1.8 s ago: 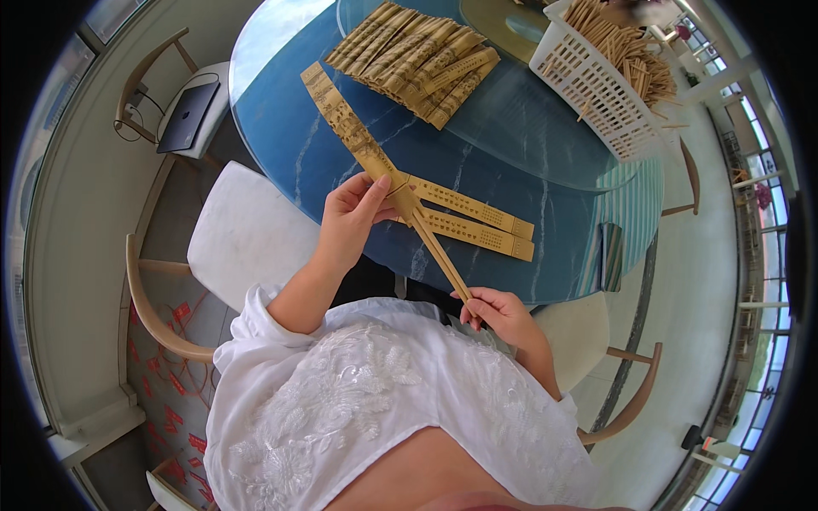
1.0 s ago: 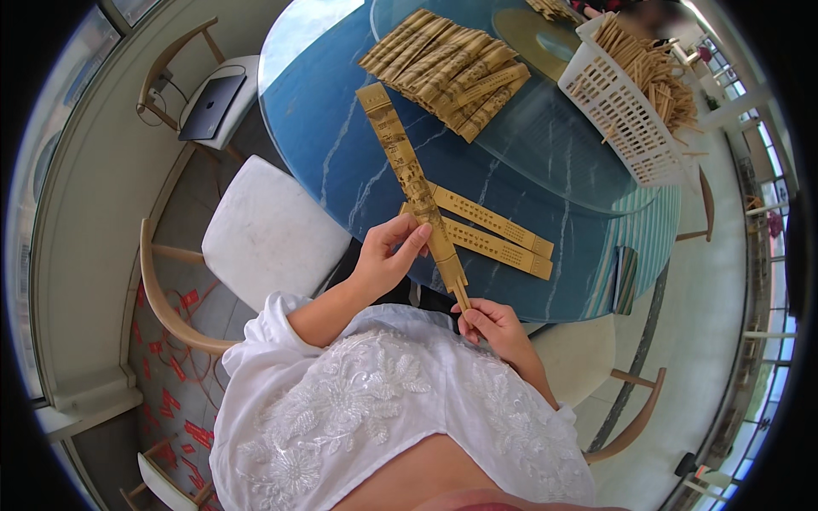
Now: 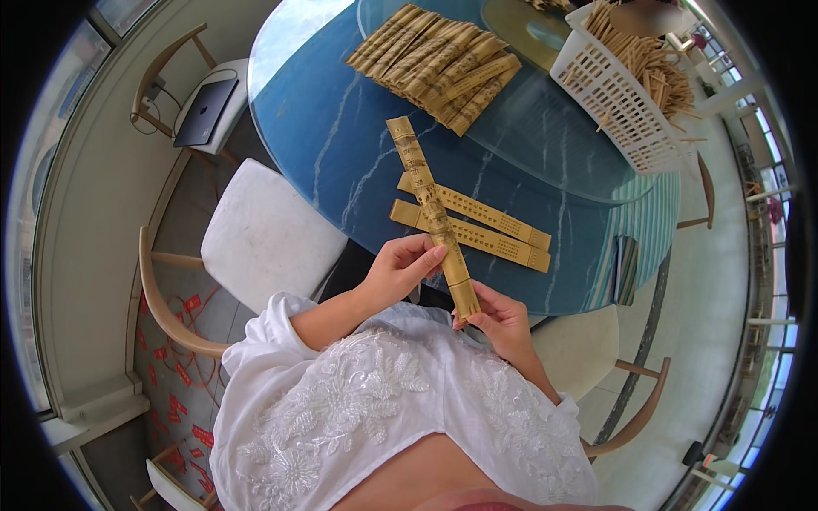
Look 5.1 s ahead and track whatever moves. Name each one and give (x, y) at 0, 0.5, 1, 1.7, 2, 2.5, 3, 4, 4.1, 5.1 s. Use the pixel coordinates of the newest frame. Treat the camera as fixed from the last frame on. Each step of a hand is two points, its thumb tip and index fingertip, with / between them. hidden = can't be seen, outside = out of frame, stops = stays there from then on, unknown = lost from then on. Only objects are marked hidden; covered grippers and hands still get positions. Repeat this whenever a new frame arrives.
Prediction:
printed tan paper chopstick sleeve: (432, 213) (433, 210) (433, 243) (469, 260) (462, 136) (421, 50) hidden hidden hidden hidden
left hand: (442, 248)/(442, 266) (441, 249)/(447, 261) (367, 187)/(373, 194) (374, 243)/(380, 248) (360, 177)/(374, 182) (372, 78)/(380, 86) (352, 74)/(354, 106) (362, 89)/(356, 115) stops
right hand: (468, 317)/(463, 277) (469, 314)/(464, 280) (499, 325)/(492, 298) (562, 281)/(560, 266) (566, 253)/(572, 236) (549, 249)/(551, 241) (580, 231)/(584, 221) (647, 126)/(648, 126) (648, 127)/(648, 127) unknown

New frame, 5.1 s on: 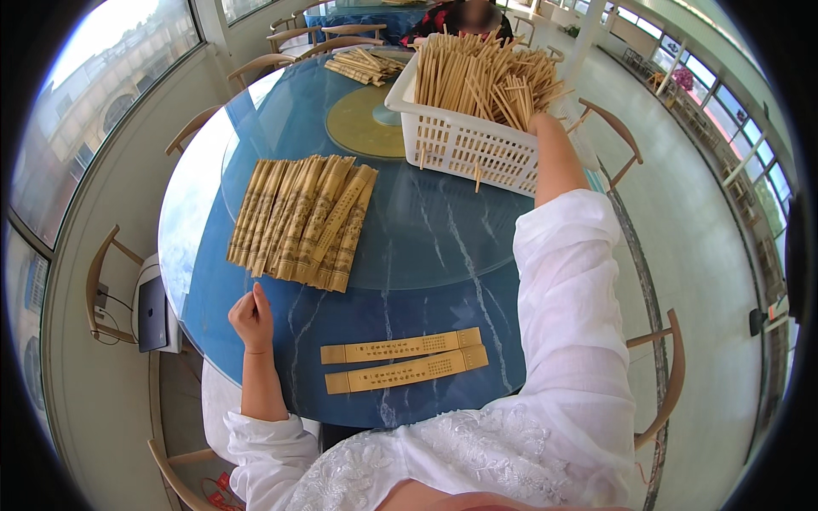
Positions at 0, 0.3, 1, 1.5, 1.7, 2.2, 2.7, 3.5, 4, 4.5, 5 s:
printed tan paper chopstick sleeve: (408, 373) (408, 373) (408, 373) (408, 373) (408, 373) (408, 373) (408, 373) (408, 373) (404, 365) (400, 360) (383, 366)
pair of bamboo chopsticks: hidden hidden hidden hidden (548, 48) (453, 213) (430, 358) (459, 342) (481, 325) (483, 319) (480, 304)
left hand: (255, 282)/(261, 307) (255, 283)/(263, 304) (256, 282)/(262, 306) (258, 279)/(262, 305) (254, 281)/(258, 307) (258, 278)/(260, 293) (394, 371)/(407, 356) (396, 392)/(396, 378) (381, 384)/(385, 371) (379, 372)/(378, 367) (375, 375)/(378, 370)

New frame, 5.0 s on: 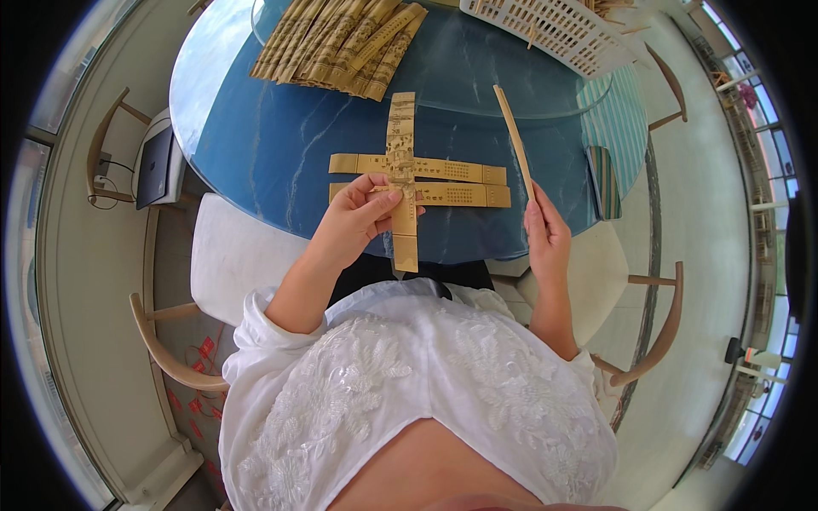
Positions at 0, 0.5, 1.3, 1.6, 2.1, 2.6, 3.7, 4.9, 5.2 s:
printed tan paper chopstick sleeve: (403, 179) (395, 176) (376, 213) (378, 209) (376, 217) (355, 212) (358, 217) (358, 230) (364, 246)
pair of bamboo chopsticks: (516, 143) (454, 179) (483, 159) (476, 162) (467, 164) (499, 207) (489, 223) (499, 201) (500, 196)
left hand: (392, 186)/(396, 183) (389, 185)/(397, 173) (448, 239)/(460, 216) (453, 238)/(461, 221) (452, 235)/(457, 220) (435, 212)/(437, 194) (432, 213)/(444, 198) (409, 223)/(412, 223) (411, 229)/(414, 229)
right hand: (525, 204)/(527, 182) (454, 242)/(457, 235) (469, 224)/(469, 211) (472, 225)/(471, 208) (476, 222)/(476, 204) (540, 239)/(536, 215) (537, 238)/(527, 217) (577, 182)/(570, 170) (559, 180)/(565, 157)

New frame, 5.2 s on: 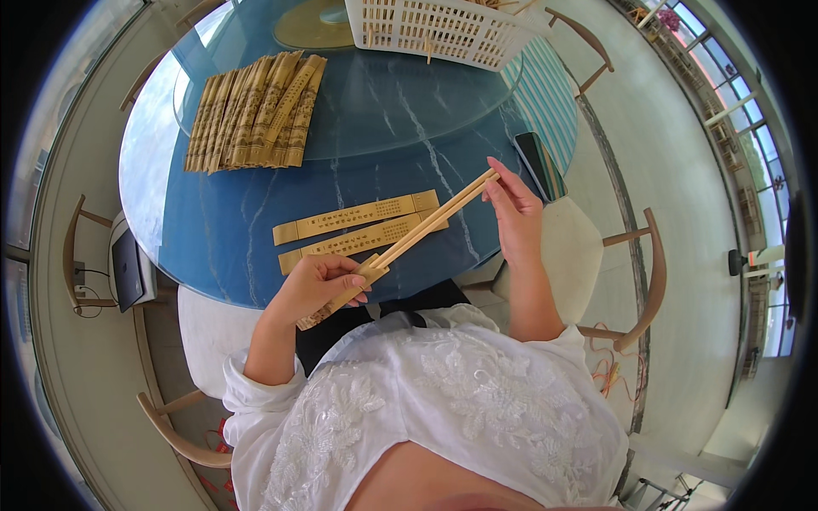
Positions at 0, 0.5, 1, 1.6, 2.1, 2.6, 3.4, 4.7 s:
printed tan paper chopstick sleeve: (325, 304) (350, 303) (378, 280) (394, 275) (414, 252) (408, 267) (405, 264) (227, 118)
pair of bamboo chopsticks: (435, 220) (401, 241) (437, 221) (453, 203) (495, 191) (472, 193) hidden hidden
left hand: (361, 277)/(365, 274) (383, 262)/(388, 262) (372, 286)/(380, 293) (388, 276)/(402, 282) (365, 285)/(372, 294) (383, 287)/(395, 307) (383, 284)/(395, 302) (212, 179)/(222, 173)
right hand: (487, 185)/(487, 159) (420, 232)/(415, 205) (458, 201)/(454, 188) (471, 188)/(468, 172) (509, 180)/(510, 168) (477, 193)/(473, 180) (463, 205)/(466, 192) (469, 191)/(463, 181)

